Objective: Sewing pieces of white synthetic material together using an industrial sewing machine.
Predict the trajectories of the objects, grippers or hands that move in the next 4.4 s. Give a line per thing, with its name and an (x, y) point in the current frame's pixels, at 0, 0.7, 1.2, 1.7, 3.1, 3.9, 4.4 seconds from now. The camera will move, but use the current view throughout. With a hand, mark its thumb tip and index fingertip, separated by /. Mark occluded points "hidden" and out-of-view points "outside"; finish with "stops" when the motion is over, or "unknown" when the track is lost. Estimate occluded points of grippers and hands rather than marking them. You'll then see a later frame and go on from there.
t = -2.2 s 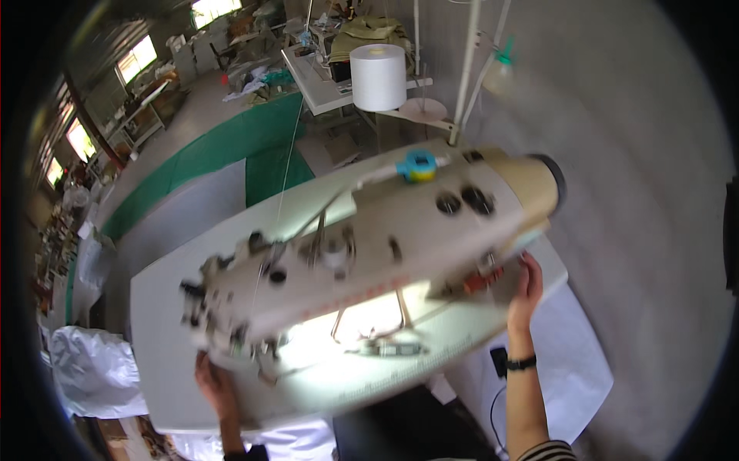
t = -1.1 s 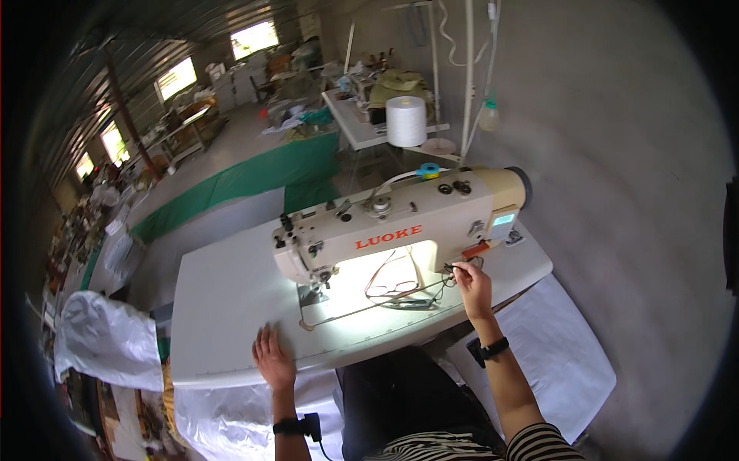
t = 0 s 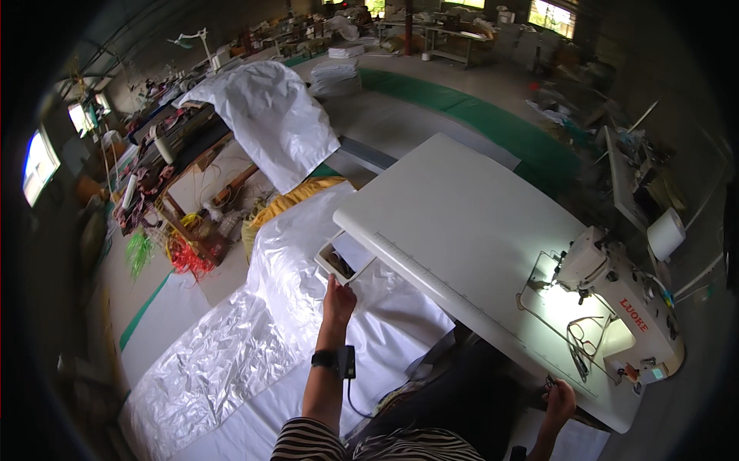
thin black cable: (551, 384) (465, 325) (408, 337) (334, 349) (325, 335) hidden hidden
small white drawer: (344, 258) (330, 275) stops
left hand: (330, 274)/(335, 281) (399, 341)/(395, 308) (384, 338)/(396, 326) (313, 334)/(318, 332) (305, 319)/(302, 307) (330, 278)/(331, 274) (330, 280)/(329, 276)
right hand: (555, 387)/(557, 380) (467, 332)/(466, 325) (395, 358)/(393, 350) (348, 350)/(338, 341) (337, 287)/(342, 282) (345, 278)/(344, 272) (343, 282)/(342, 275)

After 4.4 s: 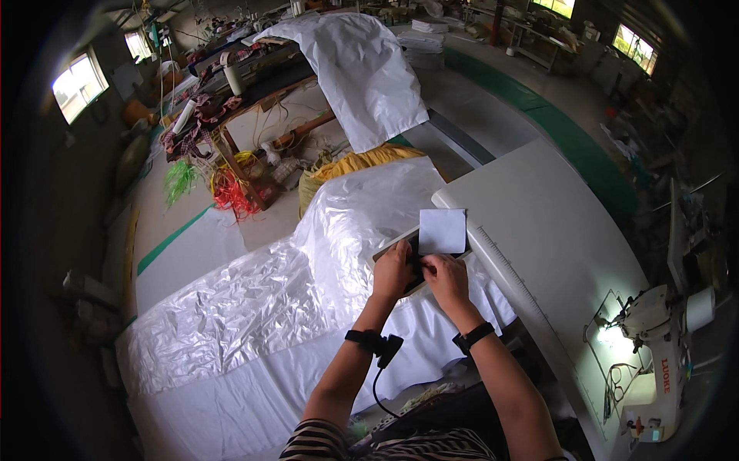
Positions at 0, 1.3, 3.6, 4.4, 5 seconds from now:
white paper sheet: (442, 232) (445, 232) (486, 222) (488, 222) (474, 225)
black fabric pouch: hidden (419, 262) (460, 249) (462, 249) (440, 255)
left hand: (410, 263)/(409, 258) (403, 259)/(407, 252) (417, 314)/(418, 294) (420, 296)/(418, 292) (424, 283)/(420, 263)
right hand: (425, 268)/(425, 261) (456, 266)/(456, 263) (472, 249)/(475, 239) (474, 249)/(475, 239) (450, 253)/(453, 242)

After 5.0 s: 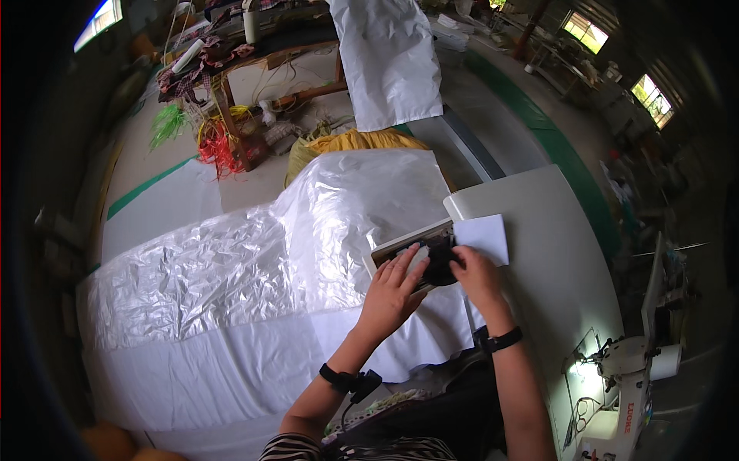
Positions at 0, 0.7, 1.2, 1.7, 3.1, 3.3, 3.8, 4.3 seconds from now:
small white drawer: (416, 257) (416, 257) (416, 257) (409, 260) hidden hidden hidden (437, 234)
white paper sheet: (482, 239) (446, 243) (447, 242) (440, 248) hidden hidden hidden hidden
black fabric pouch: (440, 262) hidden hidden (408, 263) hidden hidden hidden hidden
left hand: (421, 291)/(423, 269) (435, 264)/(445, 244) (446, 267)/(455, 250) (370, 279)/(344, 259) (432, 222)/(440, 227) (440, 223)/(447, 224) (430, 220)/(444, 225) (440, 236)/(438, 239)
right hand: (450, 262)/(455, 251) (443, 278)/(447, 271) (511, 320)/(511, 310) (532, 372)/(543, 358) (523, 367)/(536, 355) stops

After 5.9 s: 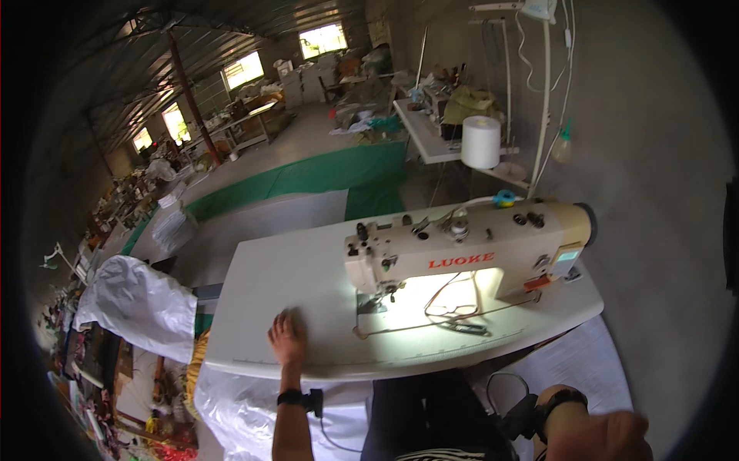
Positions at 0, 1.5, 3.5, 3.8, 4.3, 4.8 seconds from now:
oil bottle with green nozzle: (562, 149) (609, 129) (416, 204) (408, 202) (423, 223) (452, 305)

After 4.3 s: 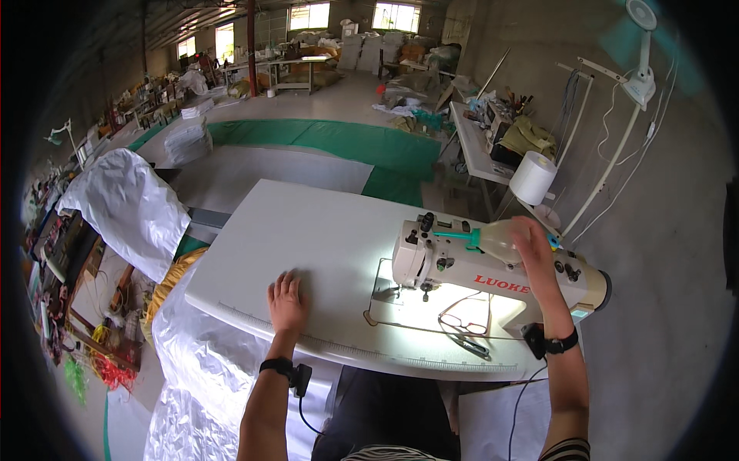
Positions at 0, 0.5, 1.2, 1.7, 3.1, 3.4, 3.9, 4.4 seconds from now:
oil bottle with green nozzle: (500, 240) (476, 323) (449, 303) (465, 318) (510, 210) (486, 198) (484, 197) (589, 226)
right hand: (511, 237)/(514, 218) (486, 321)/(492, 311) (444, 304)/(467, 297) (482, 310)/(473, 317) (511, 209)/(526, 191) (485, 197)/(501, 174) (487, 197)/(499, 175) (611, 220)/(590, 220)

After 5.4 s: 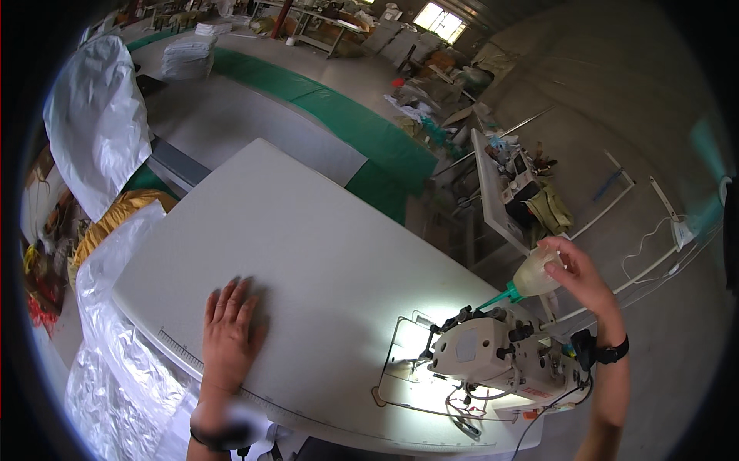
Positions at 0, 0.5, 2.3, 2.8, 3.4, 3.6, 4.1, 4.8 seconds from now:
oil bottle with green nozzle: (535, 274) (519, 268) (614, 316) (603, 320) (603, 320) hidden hidden hidden
red-framed eyeglasses: (466, 402) (466, 402) (466, 402) (466, 402) (466, 402) (466, 402) (456, 375) (498, 421)
left hand: (257, 325)/(252, 298) (260, 327)/(254, 301) (277, 338)/(281, 320) (254, 339)/(258, 319) (272, 335)/(274, 321) (278, 336)/(282, 323) (293, 334)/(294, 319) (283, 338)/(287, 327)
right hand: (547, 265)/(541, 244) (530, 260)/(526, 238) (607, 317)/(605, 316) (594, 323)/(593, 321) (506, 426)/(506, 430) (490, 402)/(490, 404) (478, 372)/(485, 369) (503, 421)/(507, 418)

